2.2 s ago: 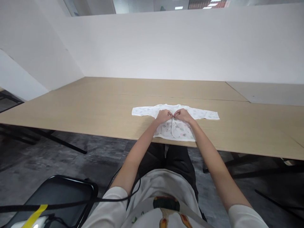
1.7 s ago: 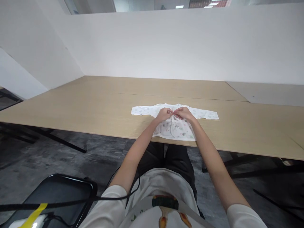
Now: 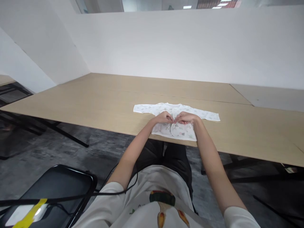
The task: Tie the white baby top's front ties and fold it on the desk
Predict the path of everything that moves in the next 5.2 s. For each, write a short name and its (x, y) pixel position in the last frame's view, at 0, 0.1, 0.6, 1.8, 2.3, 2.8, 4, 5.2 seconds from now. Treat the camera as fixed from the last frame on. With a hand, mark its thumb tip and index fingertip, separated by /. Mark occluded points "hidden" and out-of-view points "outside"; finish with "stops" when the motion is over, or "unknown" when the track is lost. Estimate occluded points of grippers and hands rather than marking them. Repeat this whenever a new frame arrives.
left hand: (175, 123)/(173, 124) (175, 123)/(173, 123) (174, 124)/(174, 122) (173, 109)/(174, 109) (173, 109)/(174, 108) (172, 108)/(174, 107) (170, 111)/(171, 109) (172, 114)/(175, 113)
right hand: (173, 123)/(176, 124) (173, 122)/(176, 124) (172, 120)/(178, 122) (177, 110)/(176, 111) (176, 110)/(175, 110) (175, 110)/(174, 110) (175, 110)/(175, 110) (177, 115)/(180, 116)

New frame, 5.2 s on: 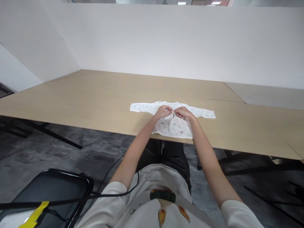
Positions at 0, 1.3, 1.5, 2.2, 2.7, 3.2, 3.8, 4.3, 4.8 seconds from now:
white patterned baby top: (173, 120) (172, 120) (173, 121) (173, 122) (173, 123) (173, 123) (173, 123) (171, 119) (175, 94)
left hand: (170, 113)/(173, 112) (168, 114)/(170, 113) (169, 115)/(170, 117) (171, 122)/(173, 121) (171, 121)/(173, 120) (172, 121)/(173, 117) (170, 122)/(172, 119) (149, 106)/(147, 103) (143, 81)/(140, 79)
right hand: (175, 113)/(178, 114) (174, 114)/(175, 115) (172, 115)/(177, 117) (174, 122)/(178, 122) (173, 123)/(175, 123) (172, 123)/(173, 123) (172, 122)/(176, 122) (198, 107)/(198, 107) (223, 88)/(223, 87)

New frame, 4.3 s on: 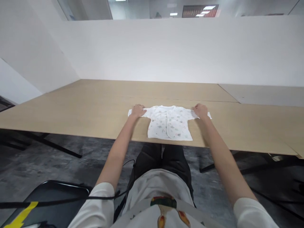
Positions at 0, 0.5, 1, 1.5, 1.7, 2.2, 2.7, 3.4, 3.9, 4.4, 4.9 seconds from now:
white patterned baby top: (169, 122) (171, 99) (168, 121) (168, 122) (169, 121) (167, 120) (168, 120) (169, 120) (169, 122) (170, 124) (168, 114)
left hand: (146, 111)/(145, 109) (140, 88)/(137, 87) (132, 119)/(133, 118) (124, 113)/(128, 112) (131, 118)/(130, 113) (131, 119)/(132, 115) unknown
right hand: (194, 110)/(194, 109) (215, 90)/(216, 89) (218, 119)/(216, 121) (211, 118)/(213, 117) (196, 112)/(194, 109) (166, 120)/(163, 119) (138, 178)/(136, 177) (141, 184)/(142, 185) (190, 134)/(184, 132) (192, 133)/(187, 131) (184, 110)/(183, 107)

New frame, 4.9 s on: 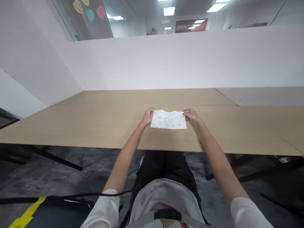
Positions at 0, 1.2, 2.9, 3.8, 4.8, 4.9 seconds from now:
white patterned baby top: (169, 120) (169, 122) (171, 131) stops
left hand: (152, 111)/(154, 109) (154, 116)/(155, 117) (152, 115)/(148, 115) (167, 119)/(168, 120) (169, 120)/(169, 122) (170, 122)/(168, 124)

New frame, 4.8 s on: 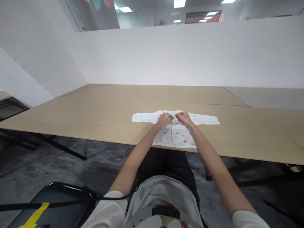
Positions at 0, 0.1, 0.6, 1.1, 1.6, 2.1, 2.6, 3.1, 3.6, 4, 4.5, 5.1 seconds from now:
left hand: (174, 118)/(173, 119) (173, 120)/(172, 121) (173, 122)/(172, 123) (173, 123)/(174, 122) (174, 122)/(172, 123) (173, 131)/(173, 131) (174, 130)/(174, 130) (174, 131)/(174, 130) (174, 131)/(174, 131) (171, 119)/(172, 118) (172, 117)/(173, 116) (172, 116)/(173, 115)
right hand: (176, 115)/(177, 118) (176, 114)/(178, 117) (175, 124)/(176, 124) (174, 122)/(176, 124) (176, 123)/(180, 125) (175, 132)/(178, 131) (175, 130)/(177, 131) (176, 131)/(179, 131) (175, 130)/(181, 130) (174, 117)/(179, 121) (176, 117)/(175, 118) (175, 116)/(175, 117)

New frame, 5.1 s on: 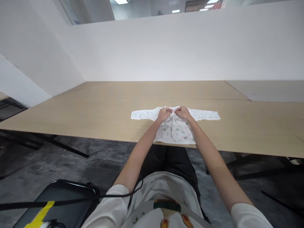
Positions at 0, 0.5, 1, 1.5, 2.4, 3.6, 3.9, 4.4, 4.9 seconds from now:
left hand: (171, 112)/(173, 111) (172, 111)/(173, 111) (171, 111)/(172, 112) (169, 115)/(173, 116) (173, 119)/(174, 119) (173, 117)/(173, 118) (172, 118)/(173, 119) (173, 122)/(173, 125) (174, 127)/(176, 127)
right hand: (175, 112)/(174, 113) (175, 113)/(174, 113) (175, 113)/(175, 115) (172, 116)/(178, 120) (175, 118)/(178, 120) (176, 119)/(176, 119) (177, 119)/(178, 120) (173, 126)/(179, 127) (177, 127)/(181, 127)

